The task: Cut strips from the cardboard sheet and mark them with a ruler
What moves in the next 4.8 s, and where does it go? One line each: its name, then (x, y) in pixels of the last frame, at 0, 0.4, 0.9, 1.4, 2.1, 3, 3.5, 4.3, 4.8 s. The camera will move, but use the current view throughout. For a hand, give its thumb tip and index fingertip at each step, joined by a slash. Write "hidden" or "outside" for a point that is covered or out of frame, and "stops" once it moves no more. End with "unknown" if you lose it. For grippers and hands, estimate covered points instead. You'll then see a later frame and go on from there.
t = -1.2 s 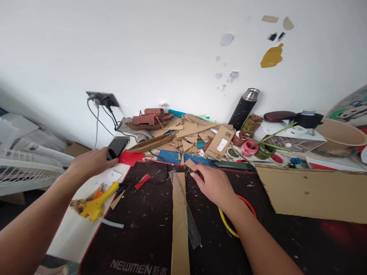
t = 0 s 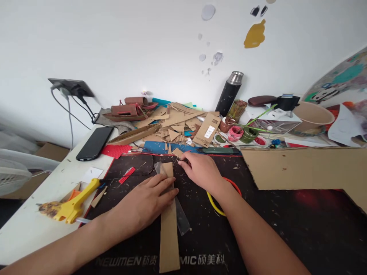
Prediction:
long cardboard strip: (169, 215) (165, 218) (165, 217) (166, 213) (176, 214) stops
clear plastic ruler: (179, 209) (174, 210) (174, 206) (164, 204) (173, 207) (172, 204) stops
left hand: (166, 198)/(178, 191) (159, 202)/(176, 195) (166, 199)/(179, 194) (144, 209)/(172, 204) (162, 212)/(178, 205) (166, 212)/(176, 196) (165, 211)/(175, 195) stops
right hand: (180, 161)/(182, 161) (174, 165)/(173, 168) (174, 168)/(172, 168) stops

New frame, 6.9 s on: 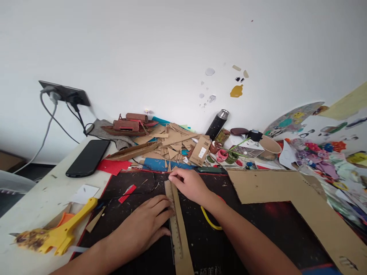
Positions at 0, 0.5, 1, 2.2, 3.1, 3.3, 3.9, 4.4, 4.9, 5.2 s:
red pencil: hidden hidden (154, 162) (195, 186) stops
right hand: (171, 177)/(169, 179) (152, 174)/(156, 170) (157, 174)/(162, 176) (181, 185)/(182, 196) stops

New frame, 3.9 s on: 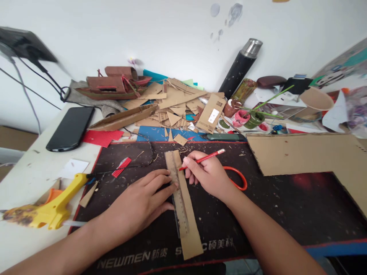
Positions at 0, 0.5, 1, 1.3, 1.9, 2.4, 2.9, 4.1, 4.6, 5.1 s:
long cardboard strip: (183, 203) (183, 203) (183, 203) (183, 203) (183, 203) (185, 207) (182, 209) (181, 209) (187, 208) (173, 211)
clear plastic ruler: (178, 195) (178, 195) (178, 195) (178, 195) (178, 195) (180, 196) (173, 194) (161, 187) (171, 188) (167, 185)
red pencil: (201, 160) (201, 160) (201, 160) (202, 160) (204, 159) (205, 155) (219, 146) (197, 142) (196, 148) (195, 149)
left hand: (172, 203)/(180, 186) (172, 202)/(180, 186) (173, 202)/(179, 187) (173, 202)/(179, 186) (173, 204)/(179, 186) (186, 237)/(198, 210) (178, 230)/(185, 218) (180, 213)/(176, 188) (194, 221)/(194, 199) (177, 216)/(181, 193)
right hand: (183, 159)/(186, 170) (183, 160)/(185, 170) (183, 160)/(185, 170) (183, 159)/(186, 170) (185, 156)/(186, 167) (189, 151)/(188, 162) (205, 140)/(202, 152) (181, 138)/(180, 151) (180, 147)/(179, 159) (179, 147)/(179, 159)

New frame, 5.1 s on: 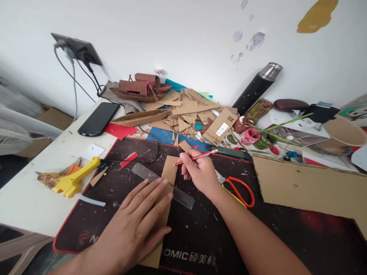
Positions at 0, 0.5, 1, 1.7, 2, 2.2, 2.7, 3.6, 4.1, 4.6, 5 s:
long cardboard strip: (163, 211) (167, 209) (166, 205) (169, 175) (168, 188) (167, 190) (167, 190) (173, 159) stops
clear plastic ruler: (163, 185) (168, 181) (167, 181) (168, 181) (172, 167) stops
red pencil: (196, 157) (196, 158) (196, 158) (198, 156) (205, 152) (210, 148) (209, 149) (207, 149) (198, 155) (192, 156) (191, 156)
left hand: (165, 216)/(173, 196) (180, 212)/(178, 185) (174, 208)/(176, 185) (174, 207)/(178, 185) (177, 191)/(181, 172) (178, 187)/(183, 170) stops
right hand: (180, 153)/(179, 164) (180, 153)/(179, 164) (180, 153)/(178, 164) (183, 150)/(181, 162) (191, 145)/(189, 157) (197, 141)/(195, 152) (194, 143)/(192, 154) (192, 144)/(191, 156) (185, 147)/(181, 160) (176, 152)/(176, 161) (176, 153)/(175, 162)

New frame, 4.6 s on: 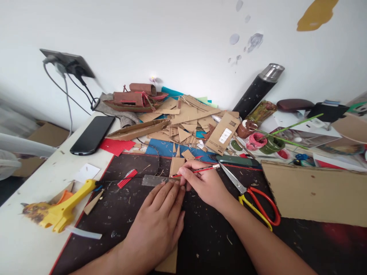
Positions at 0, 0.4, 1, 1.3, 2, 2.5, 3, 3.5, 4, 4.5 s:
clear plastic ruler: (175, 183) (175, 183) (176, 183) (177, 183) (176, 186) (179, 193) (180, 200) (179, 186) (184, 175) (186, 170)
red pencil: (196, 170) (195, 171) (200, 171) (207, 170) (200, 177) (211, 168) (211, 168) (211, 167) (214, 166) (215, 165)
left hand: (183, 207)/(186, 188) (183, 208)/(186, 188) (182, 208)/(186, 189) (181, 206)/(186, 188) (181, 207)/(187, 188) (184, 212)/(191, 198) (188, 218)/(193, 199) (183, 206)/(184, 186) (190, 200)/(188, 179) (182, 194)/(192, 176)
right hand: (179, 168)/(180, 177) (179, 169)/(178, 179) (184, 167)/(185, 179) (191, 165)/(192, 178) (184, 173)/(178, 182) (197, 161)/(189, 170) (197, 161)/(189, 170) (198, 160)/(190, 168) (202, 157)/(193, 166) (205, 156)/(196, 166)

